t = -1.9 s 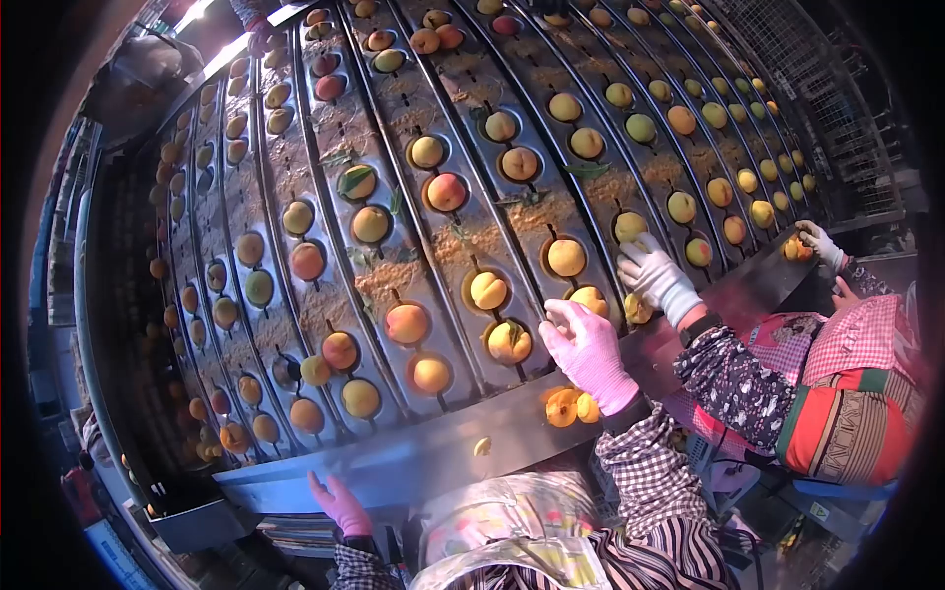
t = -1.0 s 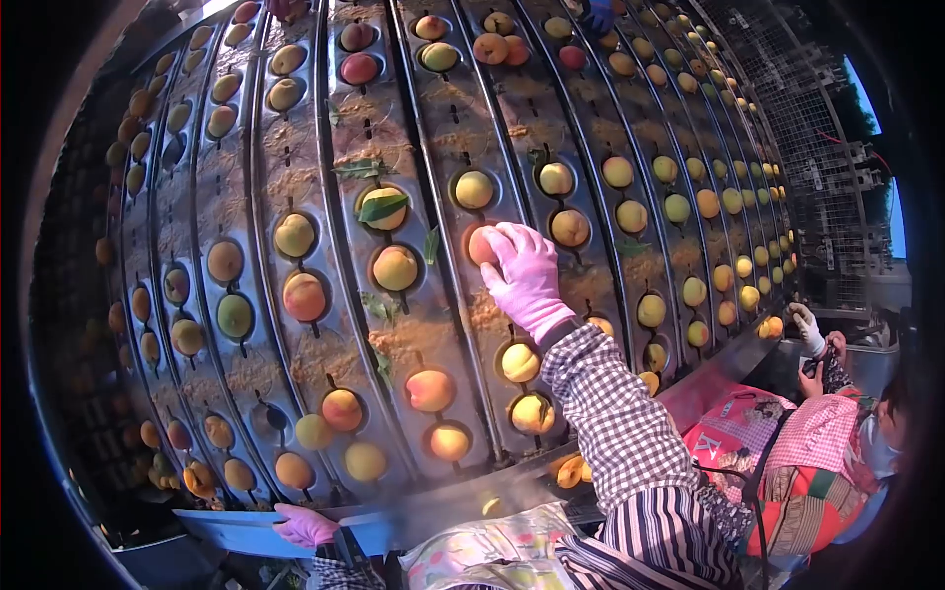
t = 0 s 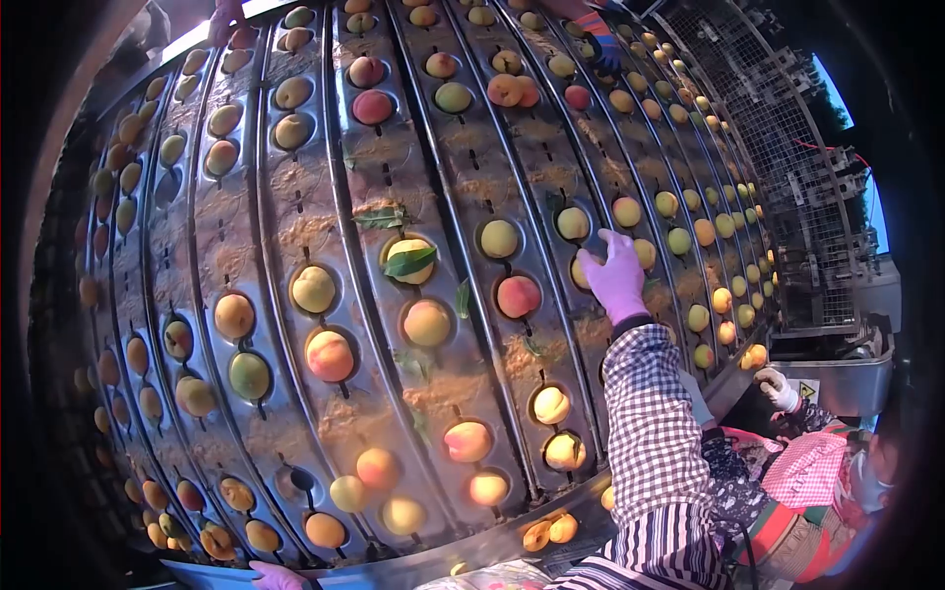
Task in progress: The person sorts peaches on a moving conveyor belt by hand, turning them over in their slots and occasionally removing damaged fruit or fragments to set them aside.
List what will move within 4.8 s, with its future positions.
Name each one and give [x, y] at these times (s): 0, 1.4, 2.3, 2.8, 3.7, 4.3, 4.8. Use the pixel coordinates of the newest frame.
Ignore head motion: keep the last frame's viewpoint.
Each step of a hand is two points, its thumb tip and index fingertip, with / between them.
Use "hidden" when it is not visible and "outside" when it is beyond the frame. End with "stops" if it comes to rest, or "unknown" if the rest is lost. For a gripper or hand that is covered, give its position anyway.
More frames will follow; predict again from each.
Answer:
left hand: [253, 560]/[252, 568] [250, 557]/[252, 580] [250, 554]/[245, 578] [225, 553]/[219, 573] [212, 552]/[207, 571] stops
right hand: [583, 254]/[601, 233] [425, 267]/[420, 221] [429, 354]/[441, 315] [409, 342]/[420, 305] [311, 319]/[302, 276] [242, 392]/[218, 350] [246, 403]/[237, 358]

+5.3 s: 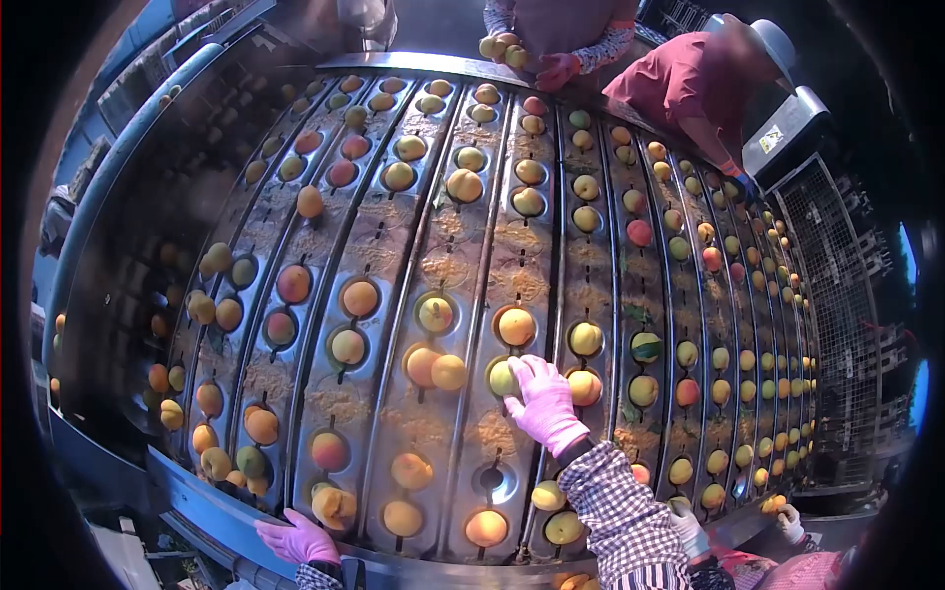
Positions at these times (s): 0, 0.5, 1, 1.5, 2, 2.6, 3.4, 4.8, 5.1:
right hand: [511, 400]/[514, 361] [505, 400]/[514, 363] [501, 400]/[514, 364] [502, 400]/[515, 364] [502, 400]/[515, 364] [502, 396]/[518, 359] [530, 321]/[546, 308] [483, 377]/[507, 353] [434, 382]/[451, 347]

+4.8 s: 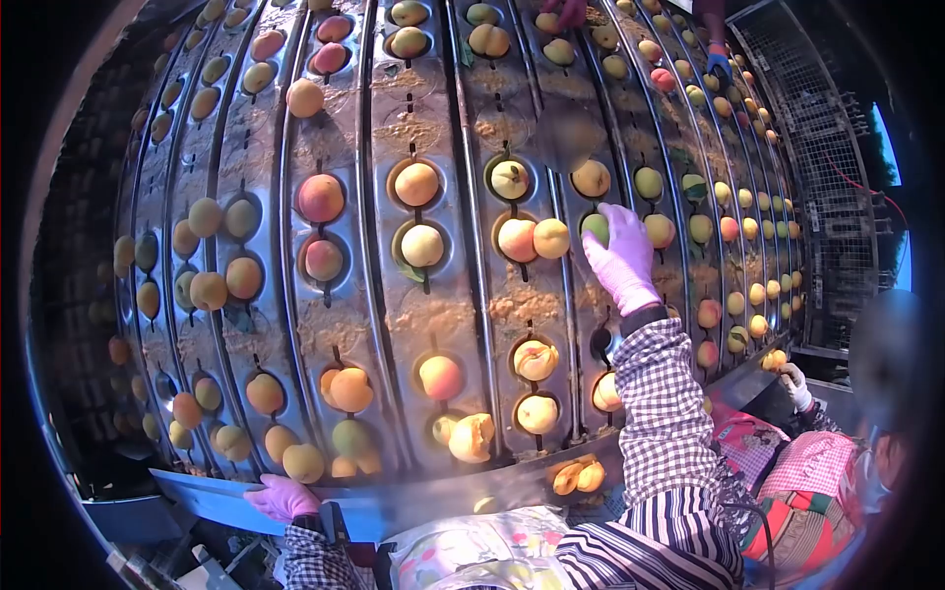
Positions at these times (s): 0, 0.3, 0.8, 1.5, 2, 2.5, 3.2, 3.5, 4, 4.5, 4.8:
golden peach: [551, 237] [551, 242] [619, 312] [576, 416] [595, 487] [595, 487] hidden hidden hidden hidden hidden
crushed yellow peach: [471, 438] [471, 438] [471, 438] [471, 438] [464, 447] [555, 514] [540, 498] [540, 498] [540, 498] hidden hidden
split yellow peach: [534, 360] [534, 360] [534, 360] [534, 360] [534, 360] [534, 360] [531, 360] [533, 360] [548, 462] [550, 523] [550, 523]
large yellow peach: [303, 462] [303, 462] [303, 462] [303, 462] [303, 462] [303, 462] [303, 462] [309, 465] [319, 481] [330, 497] [408, 566]
left hand: [258, 475]/[245, 493] [258, 475]/[245, 494] [257, 472]/[244, 491] [254, 469]/[240, 490] [223, 465]/[215, 484] [209, 456]/[205, 478] [303, 490]/[259, 460] [319, 489]/[292, 449] [329, 486]/[338, 467] [347, 514]/[344, 492] [418, 575]/[428, 551]
right hand: [585, 237]/[602, 206] [546, 256]/[552, 212] [642, 321]/[621, 290] [594, 398]/[573, 397] [458, 469]/[461, 418] [537, 521]/[577, 494] [538, 390]/[530, 336] [537, 380]/[546, 344] [536, 470]/[558, 450] [522, 544]/[548, 525] outside/[462, 570]

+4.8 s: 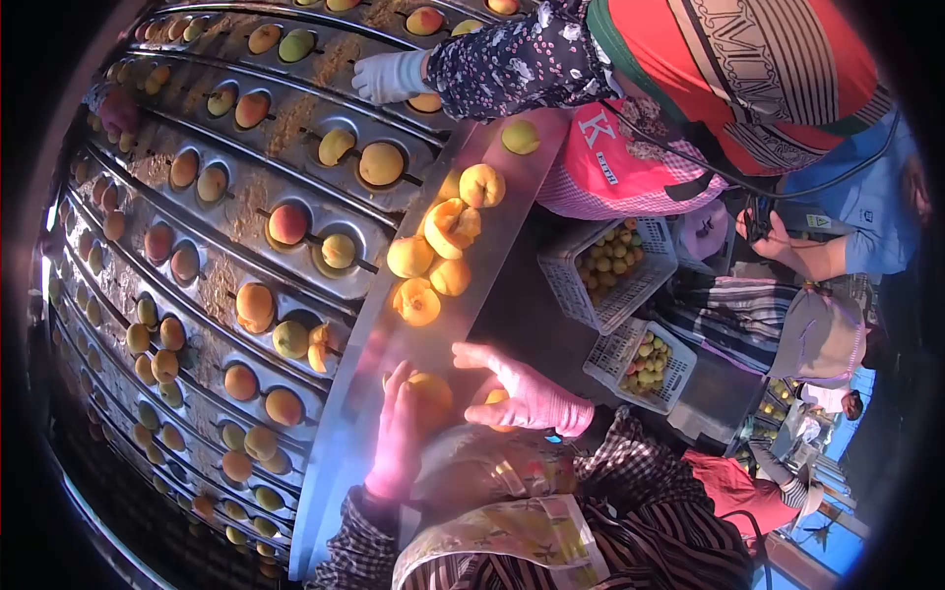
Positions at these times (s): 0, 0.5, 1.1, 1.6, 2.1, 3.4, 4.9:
bright orange peach: [254, 304] [254, 304] [252, 303] [240, 404] [312, 531] hidden [345, 549]
pale yellow peach: [211, 181] [211, 181] [211, 181] [199, 189] stops
pink and yellow peach: [251, 109] [251, 109] [251, 109] [251, 109] [251, 109] [256, 102] [228, 118]
left hand: [409, 393]/[416, 365] [394, 439]/[383, 407] [263, 460]/[263, 439] [202, 405]/[214, 382] [288, 532]/[294, 520] [329, 535]/[322, 539] [316, 551]/[322, 546]
right hand: [468, 410]/[461, 353] [639, 320]/[646, 308] [251, 328]/[222, 298] [163, 222]/[163, 193] [173, 183]/[174, 155] [251, 105]/[253, 80] [145, 344]/[130, 308]

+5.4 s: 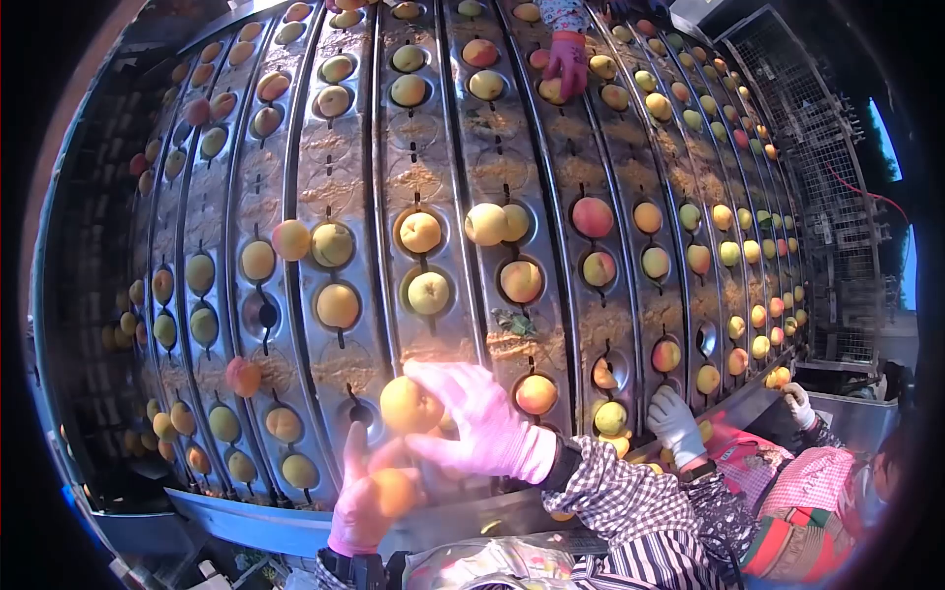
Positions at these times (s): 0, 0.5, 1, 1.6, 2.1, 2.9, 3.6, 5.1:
bright orange peach: [391, 491] [372, 483] [379, 497] [403, 570] hidden hidden hidden hidden
creased golden peach: [409, 404] [356, 426] [384, 477] [419, 531] hidden hidden hidden hidden
round yellow peach: [486, 224] [484, 224] [387, 453] hidden hidden hidden hidden hidden
cracked yellow peach: [492, 450] [492, 450] [468, 462] [478, 545] hidden hidden hidden hidden
left hand: [364, 478]/[367, 426] [329, 428]/[358, 397] [400, 471]/[398, 425] [424, 532]/[446, 507] outside/[564, 584] [257, 525]/[250, 513] [235, 496]/[237, 513] [210, 495]/[201, 492]
right hand: [416, 439]/[413, 365] [495, 248]/[486, 199] [456, 495]/[467, 444] [474, 582]/[514, 545] outside [504, 355]/[528, 326] [535, 291]/[537, 265] [572, 201]/[606, 182]

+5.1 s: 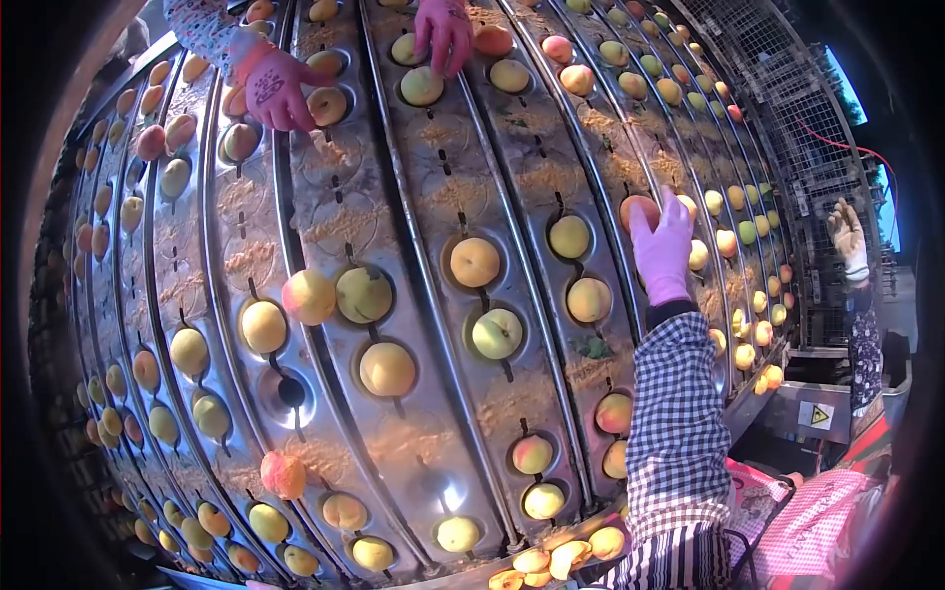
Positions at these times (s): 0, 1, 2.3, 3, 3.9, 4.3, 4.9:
amber peach: [617, 459] [617, 459] [619, 461] [621, 461] [609, 484] [609, 484] hidden
left hand: [256, 579]/[246, 577] [241, 567]/[250, 588] [206, 551]/[215, 569] [205, 554]/[212, 573] [208, 556]/[215, 576] [221, 563]/[210, 561] [209, 561]/[211, 567]
right hand: [627, 211]/[655, 188] [628, 323]/[644, 295] [609, 470]/[632, 441] [608, 462]/[642, 442] [514, 466]/[522, 446] [480, 353]/[514, 319] [457, 264]/[495, 235]

